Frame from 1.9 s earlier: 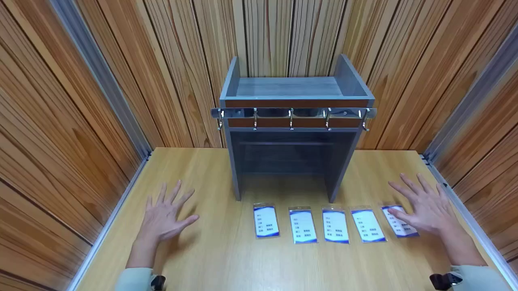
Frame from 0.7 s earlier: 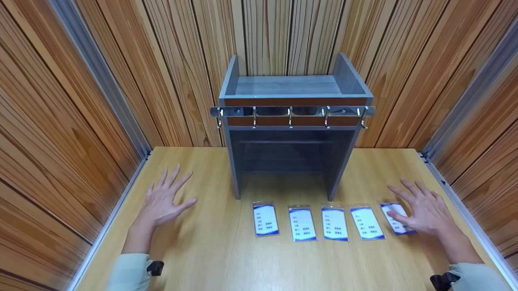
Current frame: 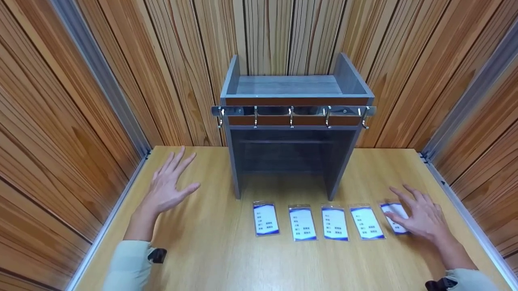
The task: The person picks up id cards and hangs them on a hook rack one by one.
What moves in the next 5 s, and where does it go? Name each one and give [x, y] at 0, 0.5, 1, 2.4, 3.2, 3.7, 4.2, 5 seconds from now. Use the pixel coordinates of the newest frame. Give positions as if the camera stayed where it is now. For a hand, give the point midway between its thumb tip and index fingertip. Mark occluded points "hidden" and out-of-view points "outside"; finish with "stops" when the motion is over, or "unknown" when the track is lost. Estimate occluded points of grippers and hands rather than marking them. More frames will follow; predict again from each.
white and blue ID card in clear sleeve: [398, 217] [398, 217] [398, 217] [395, 216] [390, 210] stops
left hand: [201, 170] [203, 158] [206, 144] [217, 114] [219, 104] [227, 103] stops

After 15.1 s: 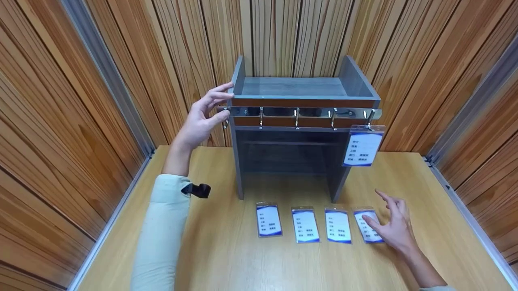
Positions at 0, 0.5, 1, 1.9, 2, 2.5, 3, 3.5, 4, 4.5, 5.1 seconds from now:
white and blue ID card in clear sleeve: [370, 226] [370, 226] [370, 226] [366, 222] [364, 221] [363, 219] [362, 217] [362, 211] [357, 212] [348, 212] [334, 207]
right hand: [374, 203] [367, 207] [362, 210] [359, 211] [358, 211] [361, 212] [361, 212] [363, 208] [356, 207] [344, 208] [333, 204]

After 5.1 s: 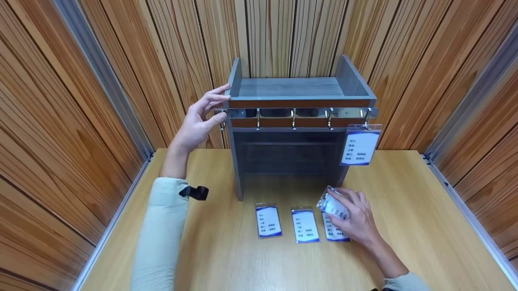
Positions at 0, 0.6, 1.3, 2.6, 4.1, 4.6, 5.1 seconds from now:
white and blue ID card in clear sleeve: [333, 206] [323, 195] [319, 184] [332, 153] [332, 147] stops
right hand: [333, 203] [322, 194] [319, 181] [333, 147] [332, 138] stops

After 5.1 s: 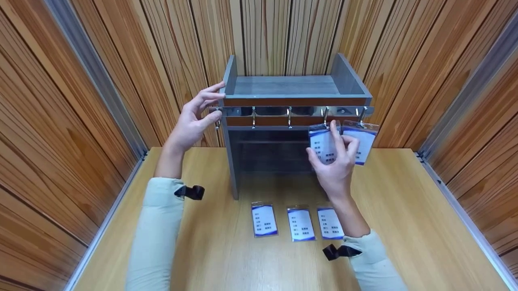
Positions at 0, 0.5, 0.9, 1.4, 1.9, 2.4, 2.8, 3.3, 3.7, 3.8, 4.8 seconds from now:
right hand: [325, 136] [325, 139] [326, 144] [325, 158] [324, 168] [321, 183] [326, 191] [335, 200] [333, 205] [332, 205] [326, 215]

